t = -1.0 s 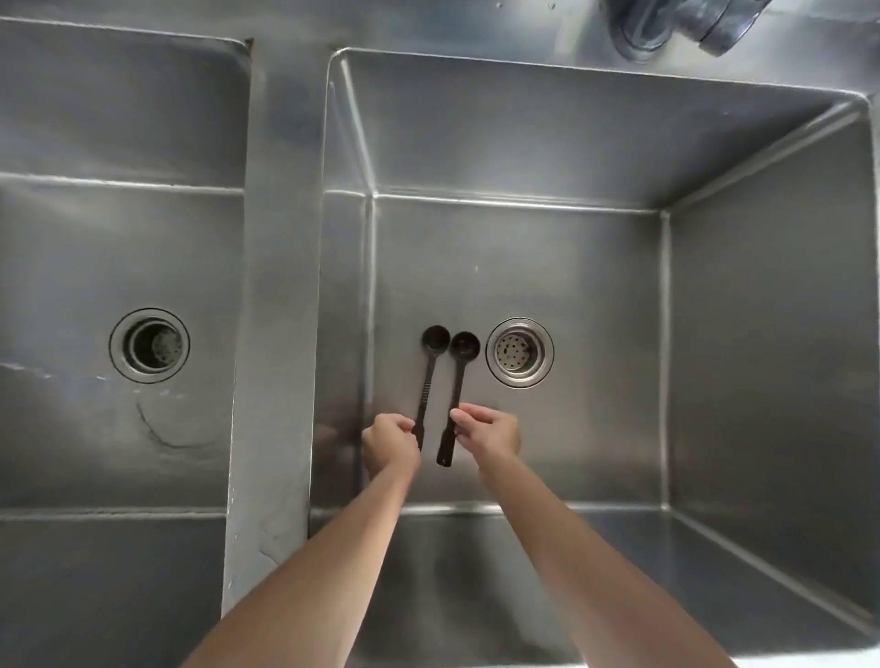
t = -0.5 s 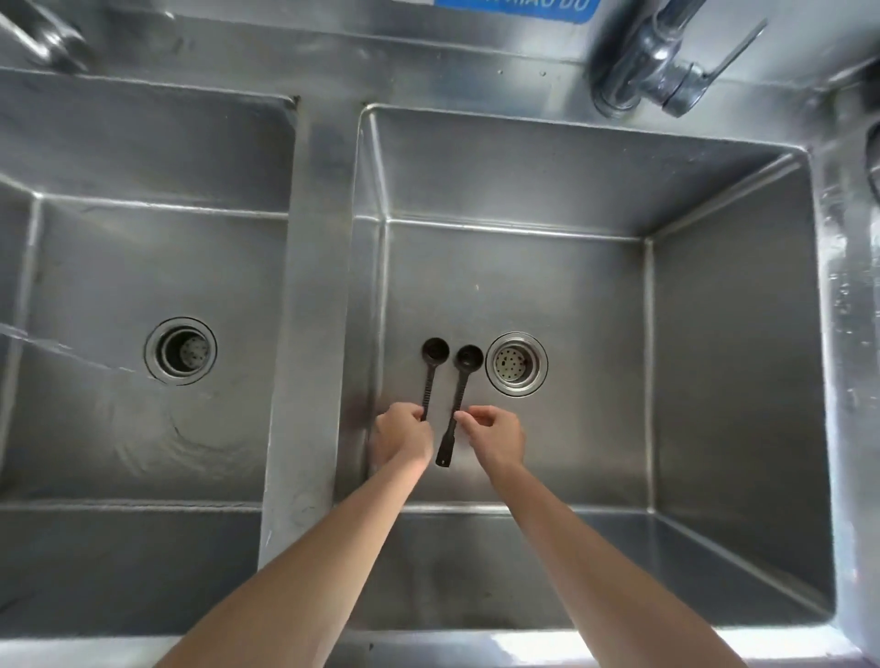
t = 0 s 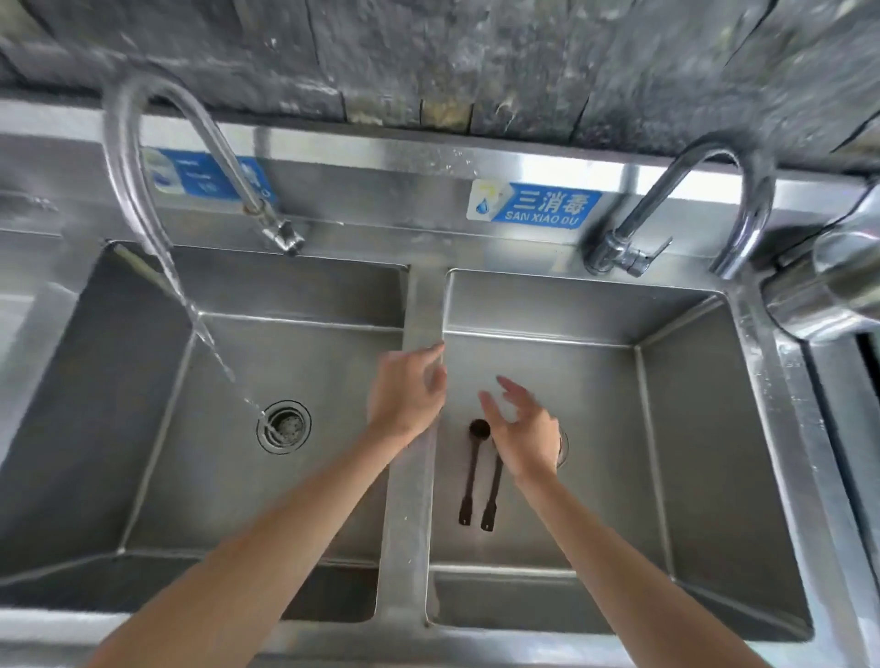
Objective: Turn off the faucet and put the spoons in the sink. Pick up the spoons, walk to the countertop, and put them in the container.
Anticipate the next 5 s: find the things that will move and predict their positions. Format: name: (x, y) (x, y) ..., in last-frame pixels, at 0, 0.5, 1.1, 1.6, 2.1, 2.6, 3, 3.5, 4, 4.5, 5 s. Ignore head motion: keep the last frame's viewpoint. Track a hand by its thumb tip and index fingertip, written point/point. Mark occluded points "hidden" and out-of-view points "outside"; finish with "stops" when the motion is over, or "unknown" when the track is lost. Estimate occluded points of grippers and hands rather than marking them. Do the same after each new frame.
dark brown long-handled spoon: (472, 472) (472, 472) (472, 472) (472, 472) (472, 472) (472, 472) (472, 472) (476, 456) (487, 470) (544, 425) (541, 388)
dark brown long-handled spoon: (496, 478) (496, 478) (496, 478) (496, 478) (496, 478) (496, 478) (496, 478) (500, 474) (513, 472) (595, 449) (658, 443)
steel gooseneck faucet: (172, 152) (256, 200) (311, 205) (299, 190) (218, 164) stops
left hand: (441, 362)/(441, 340) (224, 279)/(225, 277) (256, 221)/(257, 200) (258, 221)/(255, 192) (251, 231)/(240, 200) (404, 279)/(402, 241) (525, 382)/(520, 359) (478, 459)/(467, 453) (489, 470)/(485, 465) (544, 432)/(544, 425) (513, 400)/(517, 400)
right hand: (483, 390)/(497, 377) (321, 277)/(344, 261) (300, 250)/(279, 244) (280, 227)/(290, 225) (271, 244)/(291, 208) (414, 281)/(440, 244) (539, 385)/(551, 363) (503, 460)/(507, 460) (514, 457)/(515, 462) (594, 427)/(588, 426) (655, 435)/(645, 436)

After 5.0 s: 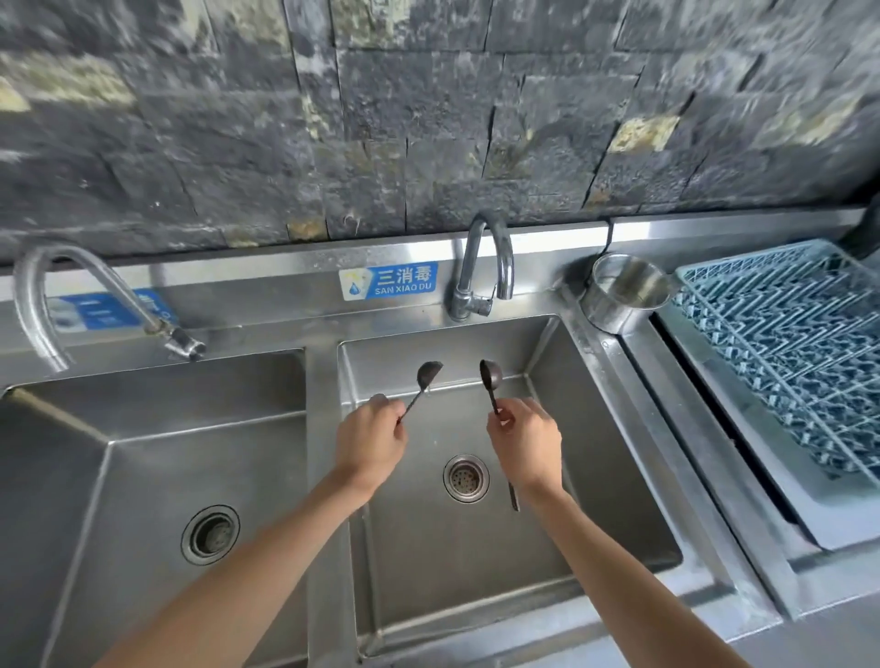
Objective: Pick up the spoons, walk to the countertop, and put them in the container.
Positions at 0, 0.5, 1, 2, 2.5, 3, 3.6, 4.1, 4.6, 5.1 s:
dark brown long-handled spoon: (407, 409) (368, 426) (392, 449) outside outside hidden hidden hidden hidden hidden
dark brown long-handled spoon: (500, 427) (528, 474) (498, 473) outside hidden hidden hidden hidden hidden hidden
left hand: (389, 425)/(395, 425) (346, 440)/(354, 443) (399, 451)/(400, 440) outside outside unknown
right hand: (501, 423)/(496, 427) (530, 461)/(526, 469) (495, 448)/(492, 455) outside unknown

